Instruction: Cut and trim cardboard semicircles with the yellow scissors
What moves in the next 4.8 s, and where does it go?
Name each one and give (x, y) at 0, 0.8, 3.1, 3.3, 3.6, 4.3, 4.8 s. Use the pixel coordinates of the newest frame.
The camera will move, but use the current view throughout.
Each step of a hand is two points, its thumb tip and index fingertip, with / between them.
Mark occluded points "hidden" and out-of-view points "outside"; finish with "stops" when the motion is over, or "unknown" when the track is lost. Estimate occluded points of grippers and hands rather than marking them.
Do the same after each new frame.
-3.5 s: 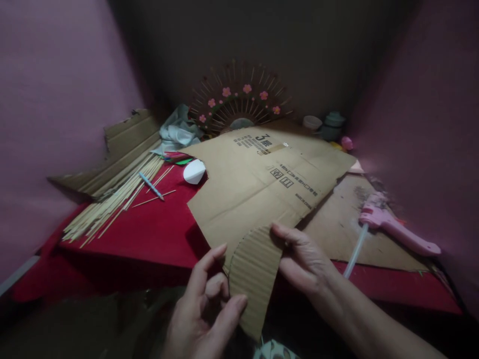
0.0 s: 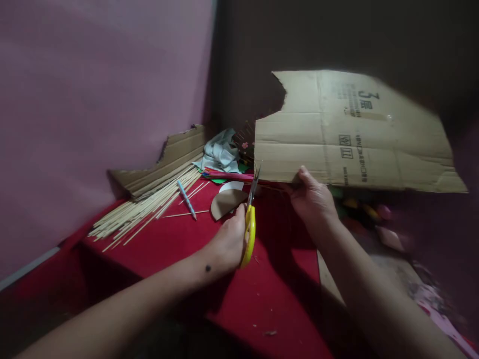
large printed cardboard sheet: (352, 132) (351, 158) (349, 146) (349, 146) (345, 144) (331, 138) (326, 130)
scissors with yellow and red handles: (250, 214) hidden hidden hidden (234, 216) stops
right hand: (299, 168)/(305, 167) (277, 178)/(282, 177) (270, 184)/(272, 186) (269, 184)/(271, 186) (270, 186)/(272, 187) (272, 182)/(277, 182) (275, 182)/(279, 180)

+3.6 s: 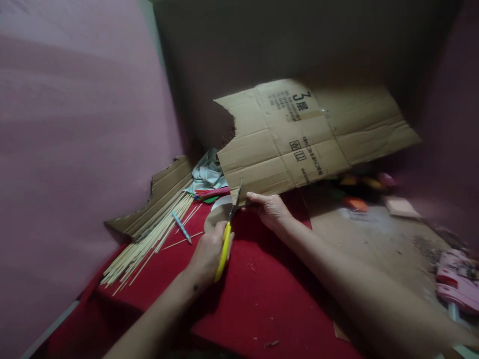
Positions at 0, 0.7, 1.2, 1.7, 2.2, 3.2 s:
large printed cardboard sheet: (307, 135) (293, 133) (286, 127) (268, 118) (254, 118) (243, 128)
right hand: (249, 195)/(252, 195) (250, 190)/(255, 189) (252, 190)/(256, 186) (254, 193)/(259, 182) (253, 198)/(258, 188) (255, 204)/(254, 189)

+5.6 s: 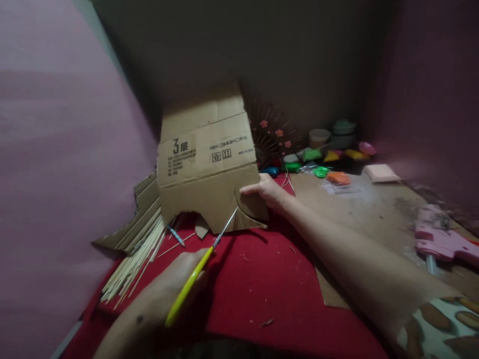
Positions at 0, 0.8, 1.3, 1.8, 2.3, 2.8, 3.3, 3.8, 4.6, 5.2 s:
large printed cardboard sheet: (208, 155) (213, 169) (208, 171) (211, 172) (211, 171) (216, 166) (211, 166) (205, 168) (203, 170) (205, 172)
scissors with yellow and red handles: hidden (221, 259) (192, 253) (205, 252) (209, 247) (227, 234) (226, 236) (225, 226) (220, 226) (216, 226)
right hand: (243, 192)/(241, 181) (245, 194)/(242, 189) (246, 202)/(241, 191) (249, 200)/(244, 190) (249, 199)/(244, 188) (251, 198)/(244, 188) (252, 198)/(243, 186) (249, 200)/(242, 190) (252, 199)/(243, 188) (242, 195)/(240, 188)

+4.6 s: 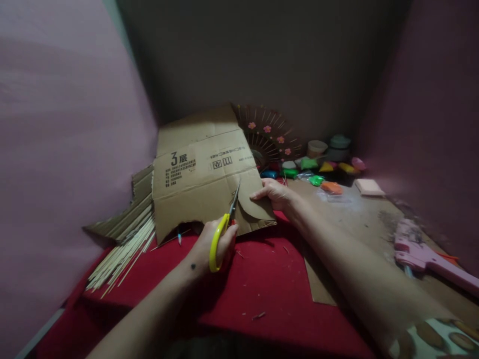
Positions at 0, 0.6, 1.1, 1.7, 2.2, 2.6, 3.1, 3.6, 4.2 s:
large printed cardboard sheet: (204, 168) (205, 169) (201, 169) (199, 169) (201, 166) (206, 168) (210, 185) stops
scissors with yellow and red handles: (220, 222) (216, 222) (218, 209) (214, 209) (217, 202) (212, 204) (219, 198) (210, 201) (261, 223)
cardboard semicircle: hidden hidden hidden hidden hidden (260, 200) (261, 204) (272, 179) (261, 181)
right hand: (252, 199)/(244, 188) (244, 194)/(242, 188) (247, 193)/(244, 187) (247, 193)/(243, 188) (250, 193)/(247, 187) (249, 197)/(246, 190) (252, 203)/(245, 194) (269, 167)/(264, 168) (259, 170)/(256, 170)

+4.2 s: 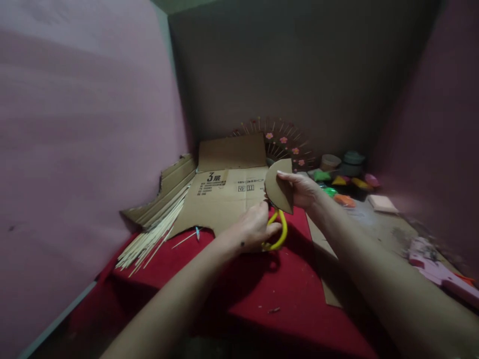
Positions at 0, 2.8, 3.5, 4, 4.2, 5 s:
large printed cardboard sheet: (225, 186) hidden (183, 169) stops
scissors with yellow and red handles: (275, 225) (296, 232) (296, 232) (296, 232) (295, 230) (264, 200)
cardboard semicircle: (279, 185) (315, 199) (321, 196) (315, 196) (312, 194) (297, 197)
right hand: (279, 175)/(275, 175) (319, 187)/(320, 184) (325, 183)/(324, 183) (323, 185)/(322, 184) (320, 184)/(318, 183) (296, 200)/(294, 196)

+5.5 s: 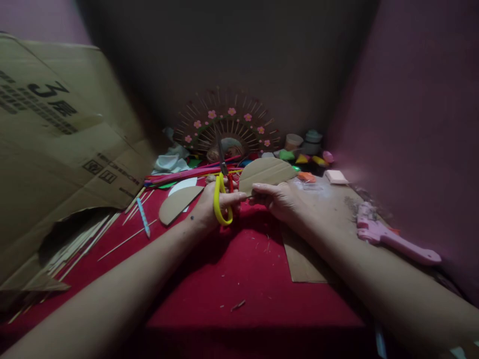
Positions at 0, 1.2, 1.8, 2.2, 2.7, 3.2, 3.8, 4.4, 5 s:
scissors with yellow and red handles: (223, 186) (237, 198) (244, 203) (244, 203) (243, 204) (242, 204) (242, 205) (235, 196) (240, 201)
cardboard semicircle: (265, 177) (287, 161) (293, 161) (290, 164) (288, 168) (288, 168) (288, 170) (285, 168) (285, 168)
left hand: (249, 193)/(238, 190) (237, 204)/(235, 203) (238, 210)/(236, 210) (237, 209)/(236, 210) (235, 217)/(235, 211) (230, 228)/(234, 211) (231, 222)/(233, 213) (233, 204)/(230, 205) (236, 209)/(233, 209)
right hand: (254, 186)/(255, 187) (269, 167)/(267, 168) (273, 163)/(274, 163) (272, 162)/(270, 162) (268, 167)/(270, 167) (268, 168)/(268, 168) (267, 171)/(270, 168) (268, 170)/(269, 171) (263, 176)/(264, 171)

